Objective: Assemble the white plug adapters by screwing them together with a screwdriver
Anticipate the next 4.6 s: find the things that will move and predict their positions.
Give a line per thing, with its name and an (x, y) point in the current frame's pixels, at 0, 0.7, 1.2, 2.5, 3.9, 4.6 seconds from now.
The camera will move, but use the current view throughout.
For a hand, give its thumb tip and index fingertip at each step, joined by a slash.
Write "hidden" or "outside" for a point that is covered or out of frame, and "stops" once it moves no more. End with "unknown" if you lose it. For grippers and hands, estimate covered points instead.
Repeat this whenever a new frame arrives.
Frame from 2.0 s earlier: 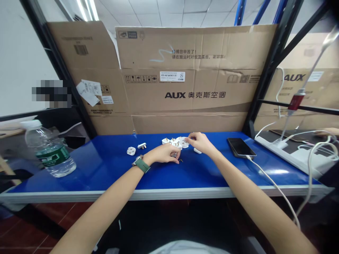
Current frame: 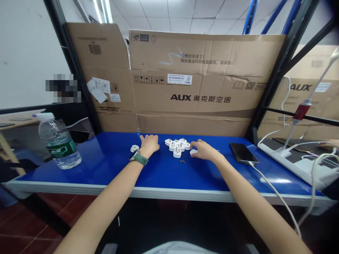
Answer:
small red-handled screwdriver: hidden (204, 135) (197, 142) (199, 139) (185, 158) (185, 158)
white plug base with pins: (177, 151) (180, 146) (180, 149) (179, 150) (184, 169) (183, 167)
white plug cover: (177, 155) (181, 149) (181, 152) (180, 152) (185, 173) (183, 172)
left hand: (158, 146)/(157, 144) (179, 150)/(181, 145) (181, 156)/(180, 150) (181, 155)/(181, 149) (182, 177)/(191, 168) (180, 174)/(191, 167)
right hand: (193, 156)/(190, 149) (201, 129)/(195, 128) (195, 137)/(202, 132) (200, 140)/(204, 130) (190, 138)/(194, 146) (190, 140)/(194, 149)

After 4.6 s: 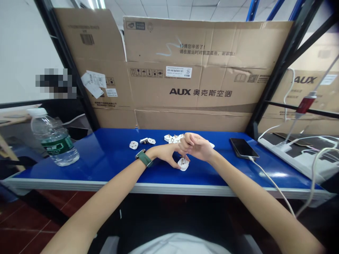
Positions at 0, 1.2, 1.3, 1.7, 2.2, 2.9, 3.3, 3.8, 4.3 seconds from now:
small red-handled screwdriver: (185, 154) (185, 153) (185, 153) (185, 153) (185, 148) stops
right hand: (190, 136)/(194, 145) (189, 134)/(196, 142) (189, 134)/(196, 142) (188, 136)/(194, 144) (187, 137)/(181, 139) (184, 141)/(180, 137) (184, 139)/(181, 135) (187, 137)/(180, 132) (186, 139)/(179, 136)

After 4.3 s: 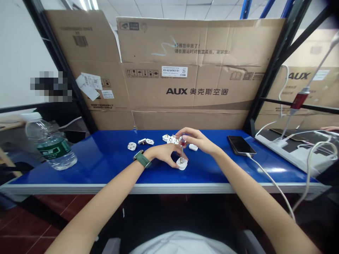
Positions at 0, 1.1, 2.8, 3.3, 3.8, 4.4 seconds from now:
small red-handled screwdriver: (183, 146) (183, 147) (194, 135) hidden hidden hidden
white plug base with pins: (182, 162) (181, 162) (181, 162) (181, 162) (180, 169) (181, 143)
white plug cover: (182, 167) (182, 167) (181, 167) (181, 167) (180, 173) (182, 146)
left hand: (179, 169)/(189, 161) (178, 169)/(189, 160) (183, 155)/(185, 154) (181, 167)/(189, 157) (177, 174)/(186, 168) (183, 151)/(184, 142)
right hand: (183, 138)/(177, 136) (186, 140)/(183, 137) (194, 125)/(194, 122) unknown

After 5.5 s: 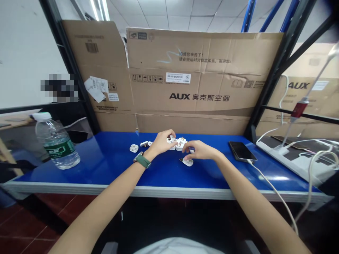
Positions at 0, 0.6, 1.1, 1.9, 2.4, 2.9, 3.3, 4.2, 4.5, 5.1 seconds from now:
small red-handled screwdriver: hidden hidden hidden (193, 143) (185, 143) (183, 143) (183, 144) (182, 145) stops
white plug base with pins: (171, 140) (161, 143) (160, 144) hidden hidden hidden (155, 144) stops
white plug cover: (188, 162) (191, 152) stops
white plug base with pins: hidden (172, 144) (172, 144) (173, 151) (177, 156) stops
white plug cover: hidden (172, 148) (172, 148) (173, 155) (177, 160) stops
left hand: (177, 142)/(176, 138) (164, 144)/(162, 143) (163, 148)/(162, 145) (171, 158)/(175, 153) (175, 162)/(184, 152) (175, 164)/(183, 157) (178, 164)/(179, 156) (180, 164)/(178, 157) stops
right hand: (185, 159)/(184, 153) (189, 159)/(187, 151) (190, 157)/(187, 153) (190, 133)/(187, 133) (186, 137)/(189, 134) (185, 138)/(187, 136) (183, 141)/(185, 138) (183, 138)/(179, 137) (183, 138)/(177, 138) (181, 139)/(176, 133)

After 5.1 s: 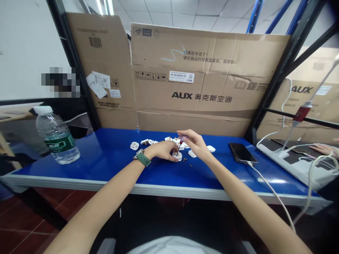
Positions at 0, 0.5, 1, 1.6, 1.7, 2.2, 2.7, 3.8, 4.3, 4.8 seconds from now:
white plug base with pins: (177, 155) (177, 155) (177, 155) (177, 155) (177, 155) (177, 154) (177, 155) (180, 145) (184, 151) (184, 151)
white plug cover: (178, 158) (178, 158) (178, 158) (178, 158) (178, 158) (178, 158) (178, 157) (180, 148) (185, 149) (184, 149)
left hand: (178, 162)/(176, 155) (178, 162)/(176, 155) (178, 162)/(176, 155) (178, 162)/(176, 155) (178, 162)/(176, 155) (178, 162)/(176, 155) (178, 162)/(176, 155) (180, 152)/(181, 146) (183, 161)/(184, 146) (182, 160)/(181, 148)
right hand: (183, 139)/(177, 132) (182, 139)/(178, 134) (183, 138)/(180, 132) (182, 140)/(179, 133) (181, 141)/(180, 135) (183, 138)/(182, 133) (182, 141)/(180, 133) (187, 138)/(187, 139) (189, 152)/(186, 149) (191, 152)/(188, 149)

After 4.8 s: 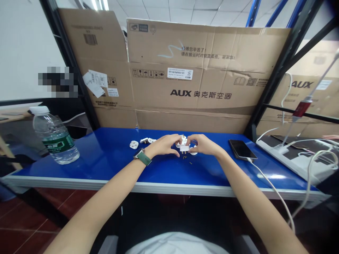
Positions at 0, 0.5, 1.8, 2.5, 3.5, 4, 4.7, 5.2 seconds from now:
white plug base with pins: (184, 149) (182, 144) (183, 143) (183, 142) (188, 138) (186, 138) (181, 140) (176, 139)
white plug cover: (184, 147) (183, 145) (184, 145) (184, 144) (189, 137) (187, 136) (183, 138) (194, 134)
left hand: (181, 158)/(180, 146) (184, 153)/(184, 142) (182, 144)/(182, 145) (180, 145)/(181, 144) (184, 159)/(185, 158) (183, 138)/(180, 137) (183, 140)/(183, 137) (179, 141)/(178, 138)
right hand: (190, 150)/(187, 147) (188, 145)/(188, 144) (186, 143)/(187, 145) (185, 144)/(186, 143) (191, 140)/(192, 138) (189, 139)/(191, 138) (184, 142)/(186, 139) (193, 136)/(193, 133)

